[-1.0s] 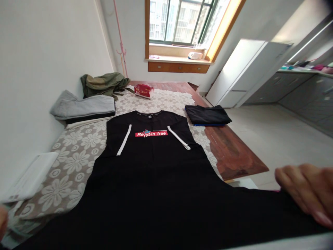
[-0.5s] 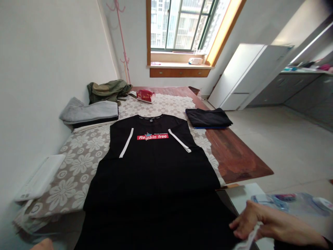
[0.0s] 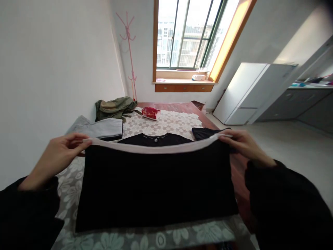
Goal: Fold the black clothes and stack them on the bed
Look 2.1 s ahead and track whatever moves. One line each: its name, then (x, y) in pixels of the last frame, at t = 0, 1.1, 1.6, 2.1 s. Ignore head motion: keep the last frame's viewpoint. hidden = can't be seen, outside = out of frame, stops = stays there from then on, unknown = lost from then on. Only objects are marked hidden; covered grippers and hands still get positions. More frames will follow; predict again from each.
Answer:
black T-shirt with white hem and red logo: (156, 182) (154, 145) stops

